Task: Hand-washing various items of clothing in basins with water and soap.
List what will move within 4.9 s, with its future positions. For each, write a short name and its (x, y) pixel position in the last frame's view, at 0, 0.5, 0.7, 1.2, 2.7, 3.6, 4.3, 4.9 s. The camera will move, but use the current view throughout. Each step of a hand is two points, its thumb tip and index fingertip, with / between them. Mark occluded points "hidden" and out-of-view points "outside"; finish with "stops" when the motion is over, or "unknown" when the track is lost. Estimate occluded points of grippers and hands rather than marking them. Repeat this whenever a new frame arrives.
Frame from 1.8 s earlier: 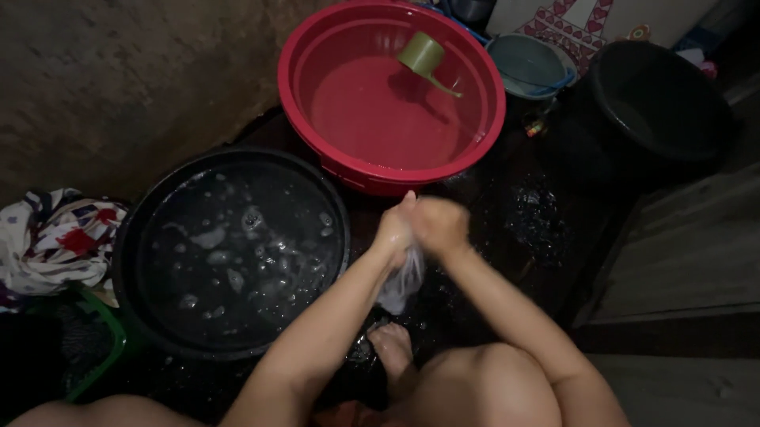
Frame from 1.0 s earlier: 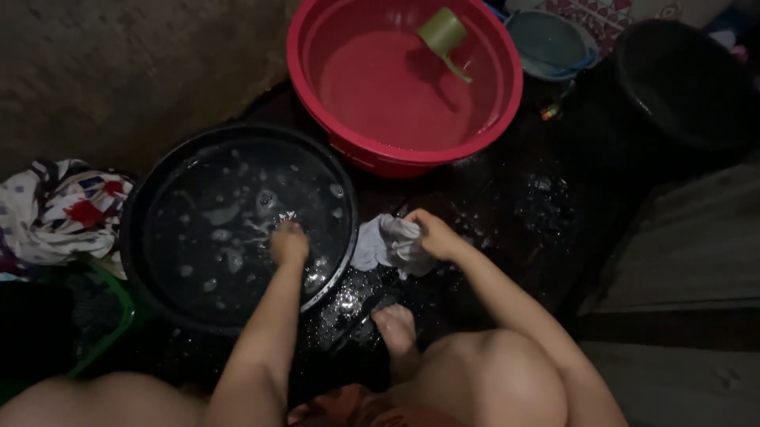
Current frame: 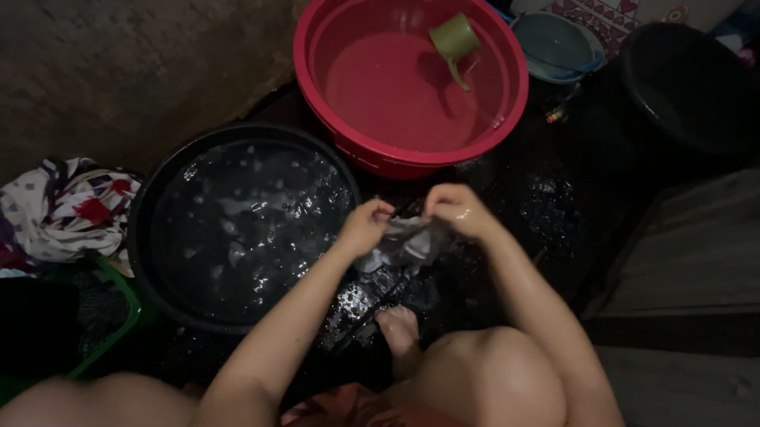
white shorts with dark trim: (404, 243) (433, 207) (442, 218) (352, 177) (215, 190) (257, 240) (261, 230) (255, 230)
left hand: (391, 221)/(393, 206) (404, 183)/(409, 186) (409, 184)/(418, 183) (294, 118)/(293, 110) (153, 178)/(148, 163) (249, 260)/(211, 236) (235, 247)/(237, 232) (194, 203)/(205, 206)
right hand: (431, 212)/(429, 211) (523, 170)/(519, 162) (520, 177)/(515, 159) (409, 155)/(400, 144) (246, 137)/(246, 132) (294, 228)/(287, 218) (304, 189)/(299, 189) (286, 182)/(287, 180)

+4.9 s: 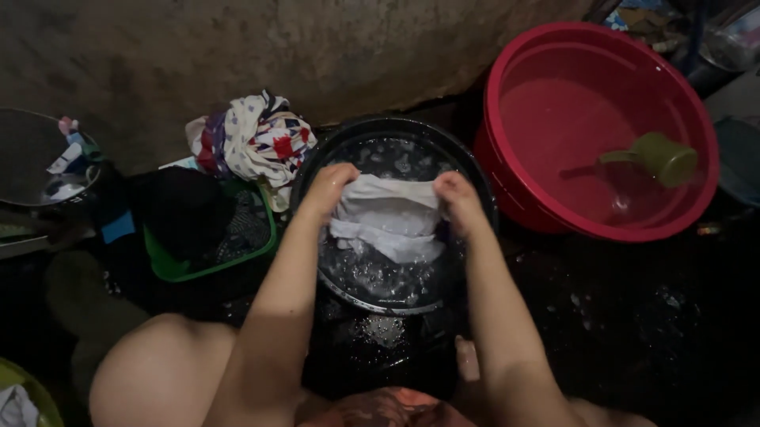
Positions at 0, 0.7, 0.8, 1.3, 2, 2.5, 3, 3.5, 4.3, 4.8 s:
white shorts with dark trim: (389, 216) (388, 216) (387, 216) (376, 210) (400, 223) (395, 242) (385, 251) (391, 231) (402, 231) (397, 207)
left hand: (357, 171)/(361, 177) (367, 238)/(364, 215) (354, 215)/(351, 205) (333, 149)/(343, 148) (373, 183)/(385, 192) (368, 183)/(391, 201) (371, 210)/(375, 208) (367, 181)/(375, 186) (392, 180)/(409, 191) (359, 144)/(369, 150)
right hand: (435, 188)/(436, 186) (417, 240)/(416, 238) (423, 224)/(422, 224) (424, 200)/(421, 200) (375, 212)/(377, 211) (437, 188)/(429, 196) (433, 200)/(419, 199) (411, 194)/(407, 199) (409, 168)/(404, 180) (454, 165)/(443, 173)

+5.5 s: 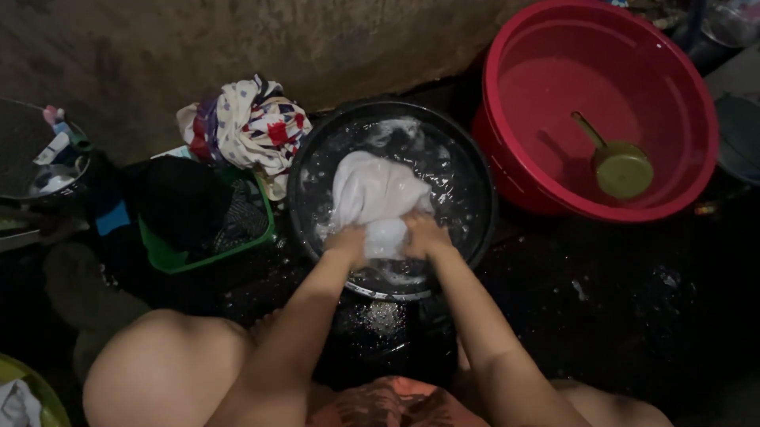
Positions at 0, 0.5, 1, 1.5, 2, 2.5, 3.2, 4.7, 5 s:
white shorts with dark trim: (380, 202) (374, 218) (425, 227) (365, 197) (371, 177) (381, 122) (394, 197) (448, 90) (447, 48)
left hand: (372, 259)/(365, 231) (378, 189)/(372, 200) (476, 289)/(473, 277) (289, 143)/(296, 146) (338, 110)/(344, 110) (302, 115)/(303, 109) (361, 224)/(354, 213) outside (381, 159)/(384, 103)
right hand: (402, 252)/(403, 217) (398, 230)/(392, 240) (383, 209)/(408, 170) (420, 170)/(416, 156) (407, 199)/(393, 196) (463, 106)/(487, 111) (427, 241)/(430, 204) outside outside

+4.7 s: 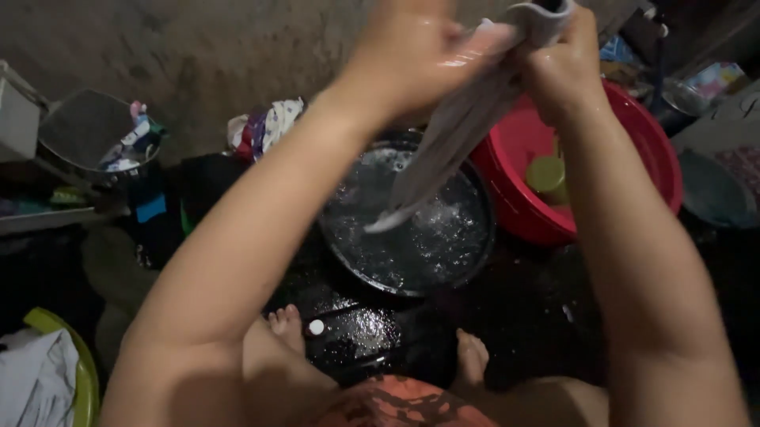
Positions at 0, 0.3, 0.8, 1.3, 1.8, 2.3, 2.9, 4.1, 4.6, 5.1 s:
white shorts with dark trim: (469, 119) (468, 91) (393, 206) (385, 188) (374, 196) (373, 214) (403, 216) (411, 233) (408, 236) (401, 217)
left hand: (471, 44)/outside (404, 176)/(410, 132) (392, 163)/(405, 158) (362, 155)/(365, 165) (357, 145)/(359, 158) (368, 237)/(375, 234) (379, 175)/(383, 179) (379, 190)/(383, 199) (399, 200)/(405, 211) (387, 177)/(405, 186)
right hand: (512, 43)/(512, 22) (539, 28)/(549, 12) (442, 166)/(450, 159) (441, 178)/(436, 181) (433, 194)/(437, 186) (390, 253)/(395, 240) (435, 190)/(431, 194) (401, 193)/(401, 195) (377, 209)/(377, 207) (424, 163)/(417, 178)

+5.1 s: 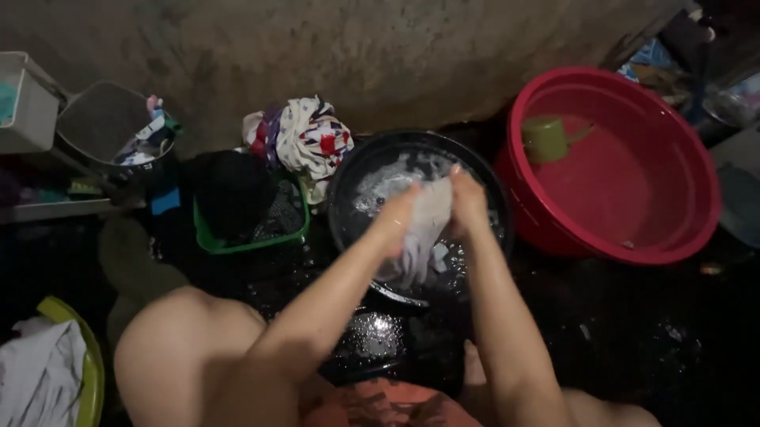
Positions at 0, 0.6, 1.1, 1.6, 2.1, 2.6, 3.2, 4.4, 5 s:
white shorts with dark trim: (425, 225) (416, 238) (412, 249) (400, 283) (408, 284) (432, 267) (415, 281) (432, 241) (426, 234)
left hand: (414, 183)/(432, 192) (403, 196)/(404, 209) (409, 235)/(401, 224) (395, 249)/(396, 249) (430, 193)/(439, 203) (436, 197)/(447, 210) (420, 182)/(431, 193) (411, 178)/(432, 185) (415, 174)/(411, 185)
right hand: (454, 170)/(445, 184) (391, 217)/(395, 226) (428, 223)/(437, 220) (424, 263)/(420, 257) (420, 211)/(418, 207) (463, 186)/(456, 198) (441, 199)/(435, 205) (477, 178)/(454, 192) (483, 185)/(468, 197)

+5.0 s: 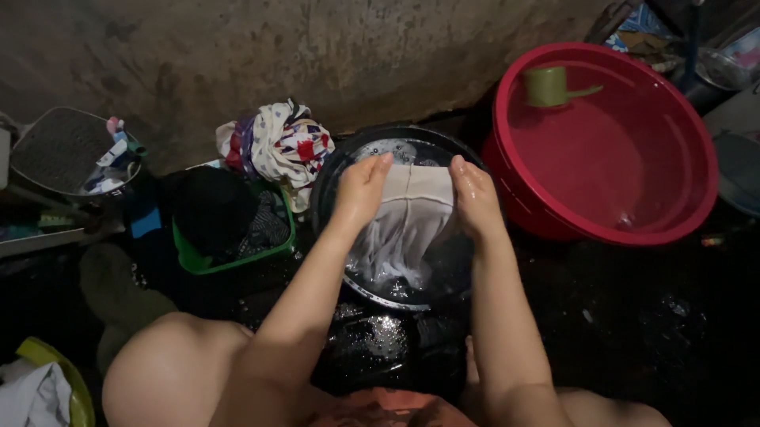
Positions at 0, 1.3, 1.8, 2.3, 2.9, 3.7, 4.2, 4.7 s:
white shorts with dark trim: (406, 216) (401, 212) (407, 222) (406, 221) (413, 195) (498, 95) (417, 219) (416, 199)
left hand: (387, 157)/(386, 170) (373, 241)/(365, 212) (355, 233)/(356, 227) (325, 203)/(344, 185) (290, 145)/(323, 138) (419, 166)/(410, 128) (439, 191)/(444, 143) (403, 140)/(380, 115)
right hand: (456, 160)/(443, 174) (408, 259)/(414, 226) (445, 251)/(432, 234) (495, 213)/(486, 202) (573, 213)/(549, 202) (546, 83)/(624, 51) (463, 212)/(441, 190) (425, 190)/(397, 177)

